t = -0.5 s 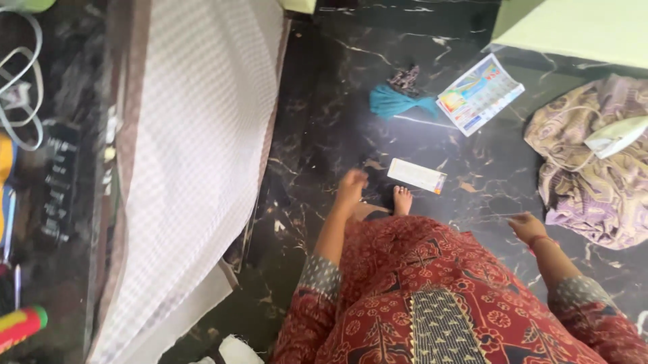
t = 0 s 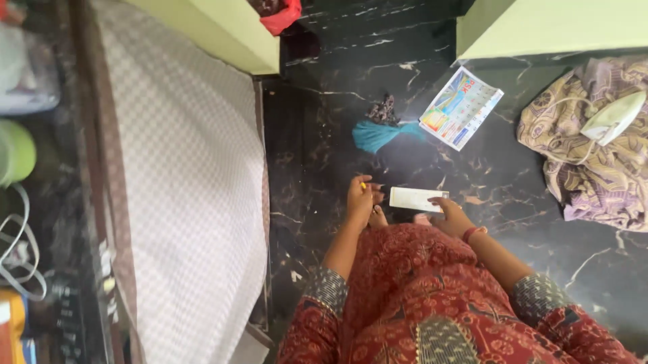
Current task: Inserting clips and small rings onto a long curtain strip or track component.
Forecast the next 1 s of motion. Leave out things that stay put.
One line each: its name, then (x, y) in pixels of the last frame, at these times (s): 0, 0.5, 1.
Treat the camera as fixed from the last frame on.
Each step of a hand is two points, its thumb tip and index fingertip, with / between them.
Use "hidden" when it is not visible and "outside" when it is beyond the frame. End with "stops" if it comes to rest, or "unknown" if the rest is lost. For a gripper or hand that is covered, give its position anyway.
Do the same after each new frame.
colorful printed paper calendar: (461, 108) (461, 108) (449, 90)
small yellow pen-like tool: (363, 186) (363, 206) (362, 225)
left hand: (370, 183)/(371, 177) (391, 231)/(397, 236) (371, 222)/(367, 215)
right hand: (433, 211)/(433, 199) (458, 179)/(466, 180) (465, 127)/(479, 126)

